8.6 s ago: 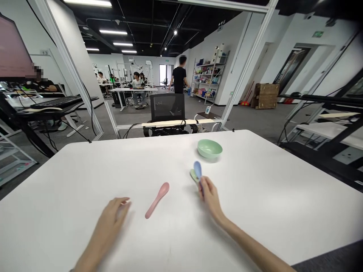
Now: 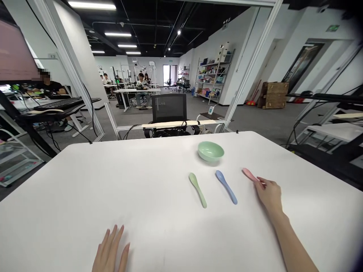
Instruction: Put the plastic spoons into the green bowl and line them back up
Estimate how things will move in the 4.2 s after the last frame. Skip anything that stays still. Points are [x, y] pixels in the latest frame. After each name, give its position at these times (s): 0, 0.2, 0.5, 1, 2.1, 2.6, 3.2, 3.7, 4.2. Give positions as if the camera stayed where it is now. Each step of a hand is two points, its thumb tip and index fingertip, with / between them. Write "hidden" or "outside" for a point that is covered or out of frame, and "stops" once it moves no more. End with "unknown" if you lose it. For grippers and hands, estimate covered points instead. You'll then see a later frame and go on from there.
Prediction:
pink plastic spoon: [253, 178] [259, 183] stops
blue plastic spoon: [226, 186] [226, 186] [226, 186] [226, 186] [226, 186] [226, 186] [226, 186] [231, 174] [210, 149]
right hand: [255, 177]/[255, 180] [256, 177]/[253, 175] [241, 177]/[238, 172] [236, 177]/[233, 175] [229, 175]/[222, 170] [229, 174]/[222, 170] [231, 174]/[226, 173] [231, 173]/[227, 175] [213, 149]/[214, 149]

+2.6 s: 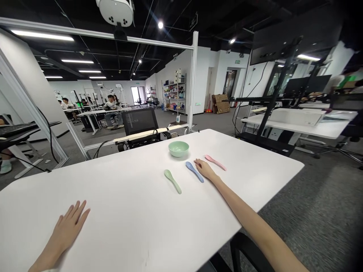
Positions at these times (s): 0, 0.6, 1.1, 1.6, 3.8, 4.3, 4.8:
blue plastic spoon: [195, 172] [195, 172] [195, 160] [178, 147] [193, 142] [193, 167] [195, 169]
left hand: [85, 214]/[86, 204] [84, 221]/[89, 211] [82, 228]/[91, 216] [79, 221]/[87, 211] unknown
right hand: [197, 164]/[192, 162] [197, 162]/[194, 163] [196, 161]/[195, 164] [181, 146]/[182, 146] [195, 143]/[194, 143] [195, 167]/[198, 170] [216, 161]/[216, 161]

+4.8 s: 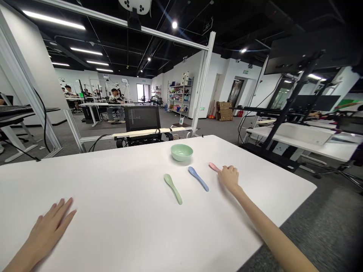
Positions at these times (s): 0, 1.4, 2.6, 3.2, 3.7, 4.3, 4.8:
pink plastic spoon: [217, 169] [168, 191] [174, 188] stops
green plastic spoon: [173, 188] [176, 181] [221, 169] [221, 168] [221, 167] [225, 169] [225, 169]
left hand: [68, 211]/[71, 200] [165, 186]/[163, 195] [170, 181]/[172, 189] [170, 182]/[172, 191] [157, 177]/[158, 185] [88, 206]/[91, 196] [85, 206]/[86, 196]
right hand: [221, 171]/[221, 171] [180, 187]/[173, 178] [223, 172]/[221, 171] [224, 171]/[221, 171] [220, 170]/[218, 167] [200, 171]/[196, 169] [201, 171]/[196, 169]

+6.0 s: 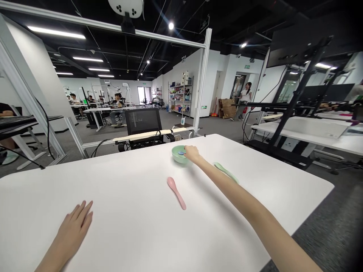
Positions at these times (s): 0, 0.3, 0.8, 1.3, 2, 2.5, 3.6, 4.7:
blue plastic spoon: [183, 153] [183, 156] [188, 156] [188, 156] [184, 152] [224, 156] [202, 168] [221, 169]
green plastic spoon: [226, 172] [226, 172] [226, 172] [226, 172] [226, 172] [226, 172] [201, 177] [205, 182]
right hand: [185, 154]/[185, 150] [185, 154]/[184, 151] [204, 168]/[201, 164] [207, 166]/[203, 164] [188, 152]/[187, 152] [221, 164]/[225, 164] [205, 182]/[207, 180] [222, 172]/[224, 172]

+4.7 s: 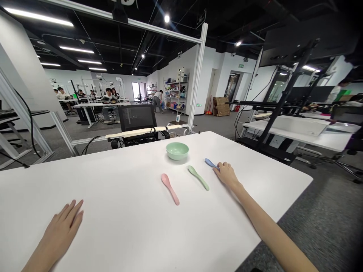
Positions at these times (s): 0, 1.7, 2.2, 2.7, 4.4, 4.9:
left hand: [77, 215]/[80, 203] [73, 221]/[82, 210] [76, 215]/[80, 203] [75, 217]/[80, 204] unknown
right hand: [215, 168]/[217, 169] [201, 168]/[196, 165] [198, 171]/[193, 169] stops

